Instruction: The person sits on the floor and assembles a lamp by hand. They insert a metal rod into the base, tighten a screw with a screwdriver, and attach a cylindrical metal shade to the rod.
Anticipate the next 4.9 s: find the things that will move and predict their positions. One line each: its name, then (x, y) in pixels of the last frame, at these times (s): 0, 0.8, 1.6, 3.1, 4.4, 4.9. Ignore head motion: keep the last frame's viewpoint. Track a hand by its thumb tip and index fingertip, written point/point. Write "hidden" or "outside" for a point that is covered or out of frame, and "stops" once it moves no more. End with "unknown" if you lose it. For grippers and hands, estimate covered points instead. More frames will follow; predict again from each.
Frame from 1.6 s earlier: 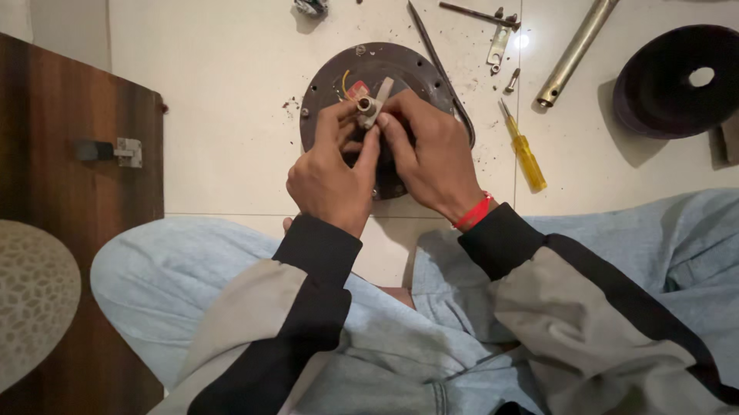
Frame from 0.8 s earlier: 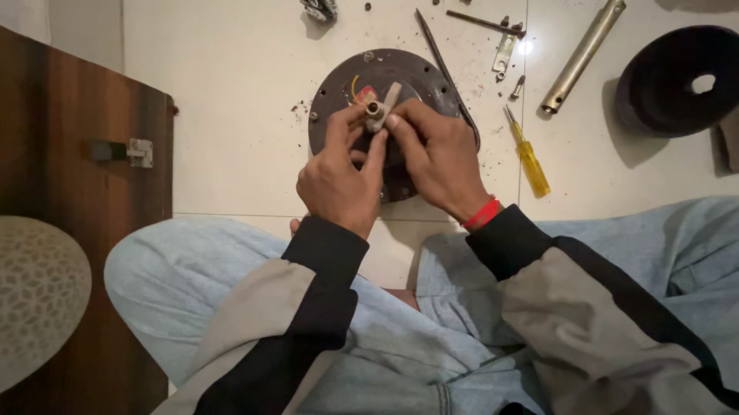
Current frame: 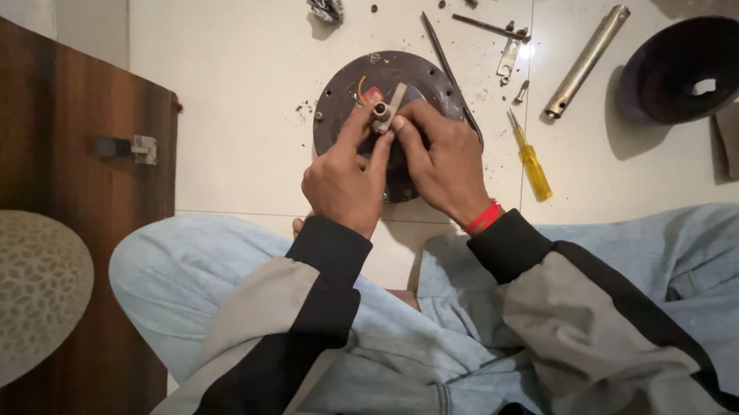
yellow screwdriver: (531, 163) hidden (447, 135) (442, 140) (438, 137) (447, 137)
left hand: (388, 137)/(371, 101) (395, 126)/(378, 91) stops
right hand: (399, 118)/(400, 122) (500, 107)/(515, 105) (440, 142)/(439, 120) (430, 157)/(452, 133) (439, 141)/(456, 140) (439, 144)/(454, 134)

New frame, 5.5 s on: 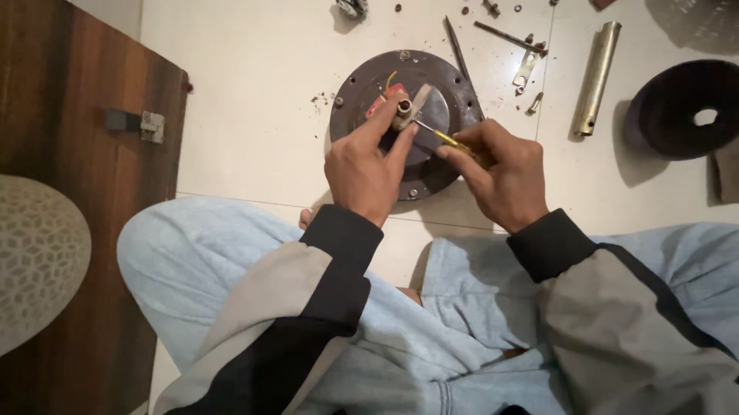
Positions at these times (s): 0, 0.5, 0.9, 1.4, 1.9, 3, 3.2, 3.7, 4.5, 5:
yellow screwdriver: (455, 143) (454, 145) (438, 145) (442, 142) hidden (493, 119) stops
left hand: (413, 131)/(400, 97) (412, 128)/(401, 91) (415, 129)/(405, 87) (415, 132)/(407, 96) (421, 130)/(411, 91) (412, 127)/(401, 87) (414, 122)/(401, 90) (419, 123)/(412, 103) (416, 115)/(405, 97) (415, 115)/(410, 96)
right hand: (444, 151)/(462, 141) (440, 154)/(456, 139) (438, 152)/(432, 159) (439, 147)/(450, 168) (502, 114)/(515, 111) (514, 91)/(520, 80) (515, 99)/(520, 86) (516, 100)/(521, 88) (520, 110)/(536, 87) (482, 126)/(488, 117)

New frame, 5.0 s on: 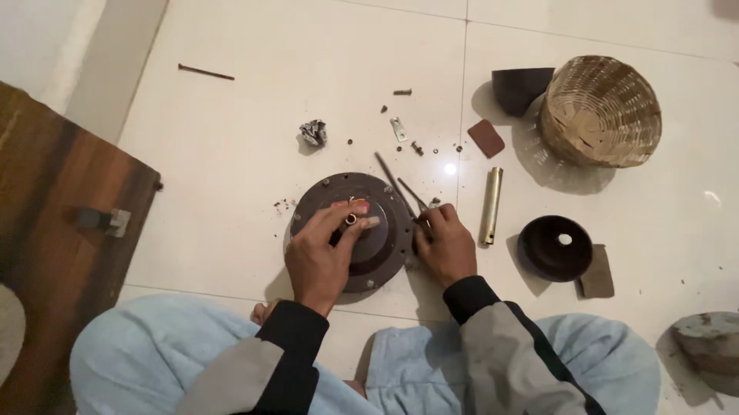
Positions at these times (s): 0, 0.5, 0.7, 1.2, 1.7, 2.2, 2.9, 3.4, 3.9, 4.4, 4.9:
round dark brown motor base: (349, 231) (349, 233) (353, 232) (348, 233) (306, 213) (333, 223) (369, 234) stops
left hand: (363, 221)/(359, 206) (359, 223)/(361, 211) (362, 228)/(366, 219) (344, 219)/(338, 209) (315, 199)/(302, 192) (354, 214)/(348, 200) (389, 224)/(384, 208) (320, 208)/(304, 202) (319, 224)/(312, 211) stops
right hand: (417, 227)/(421, 220) (421, 219)/(427, 215) (419, 228)/(415, 215) (404, 243)/(406, 205) (378, 253)/(383, 214) (399, 253)/(400, 203) (400, 262)/(401, 207) (422, 230)/(436, 192) (423, 225)/(429, 203) (383, 232)/(369, 210) (382, 230)/(373, 215)

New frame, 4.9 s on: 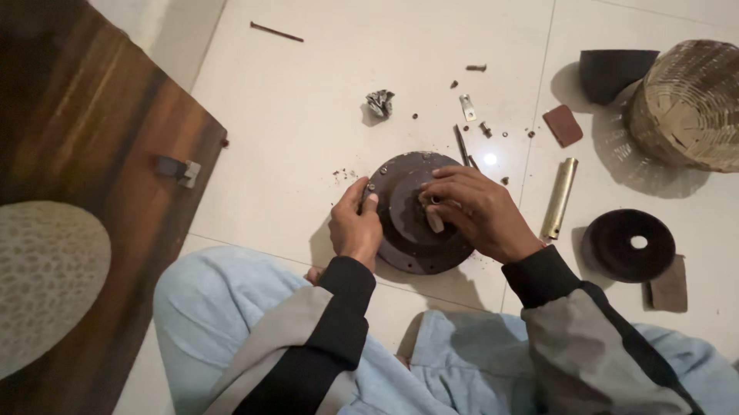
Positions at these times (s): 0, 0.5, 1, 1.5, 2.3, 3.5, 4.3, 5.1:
short dark bolt: (485, 129) (485, 129) (485, 129) (485, 129) (485, 129) (486, 131) (505, 184) (507, 193)
left hand: (372, 198)/(365, 182) (372, 198)/(364, 184) (371, 197)/(364, 183) (370, 198)/(362, 184) (374, 198)/(365, 181) (387, 194)/(368, 178) (366, 199)/(366, 181) (364, 201)/(361, 185)
right hand: (435, 211)/(429, 194) (426, 215)/(431, 190) (426, 199)/(445, 196) (424, 200)/(438, 197) (534, 159)/(548, 149) (492, 153)/(495, 140) (511, 192)/(508, 183) (510, 187)/(513, 174)

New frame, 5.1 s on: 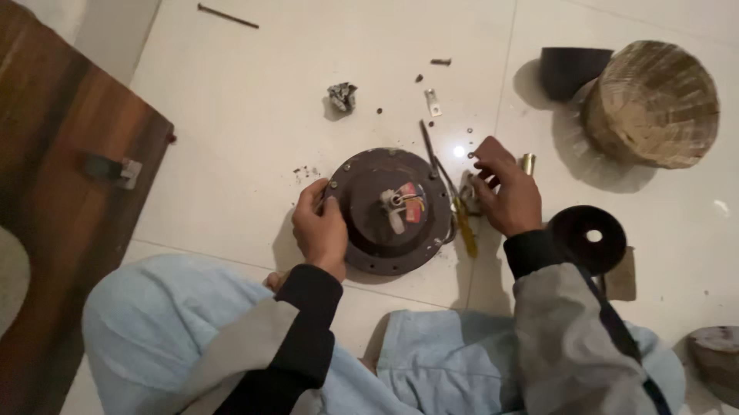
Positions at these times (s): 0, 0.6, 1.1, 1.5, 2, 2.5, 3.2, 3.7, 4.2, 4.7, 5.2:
short dark bolt: (472, 188) (473, 195) (451, 182) (438, 182) (442, 185) hidden hidden (443, 181) (442, 185) stops
right hand: (476, 182)/(479, 168) (469, 201)/(476, 191) (456, 184)/(458, 174) (447, 189)/(446, 180) (448, 191)/(449, 185) (444, 197)/(453, 176) (441, 189)/(454, 188) (449, 191)/(453, 178) (450, 191)/(447, 181) stops

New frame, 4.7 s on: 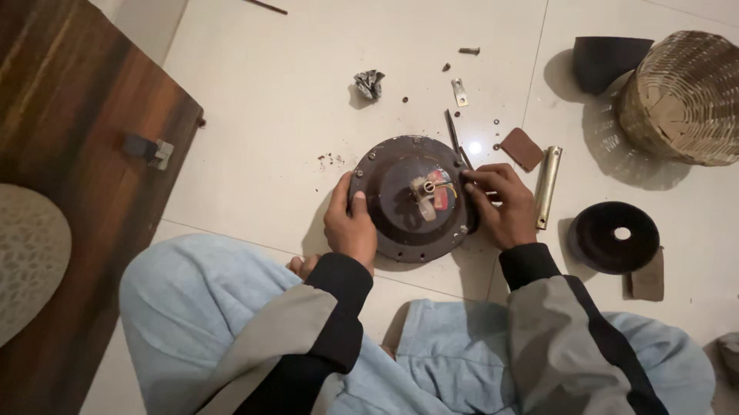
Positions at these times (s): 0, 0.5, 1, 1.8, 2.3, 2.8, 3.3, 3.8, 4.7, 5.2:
right hand: (470, 189)/(468, 174) (471, 188)/(470, 176) (469, 185)/(474, 180) (470, 188)/(469, 178) (472, 188)/(473, 182) (471, 178)/(477, 157) (458, 167)/(466, 167) stops

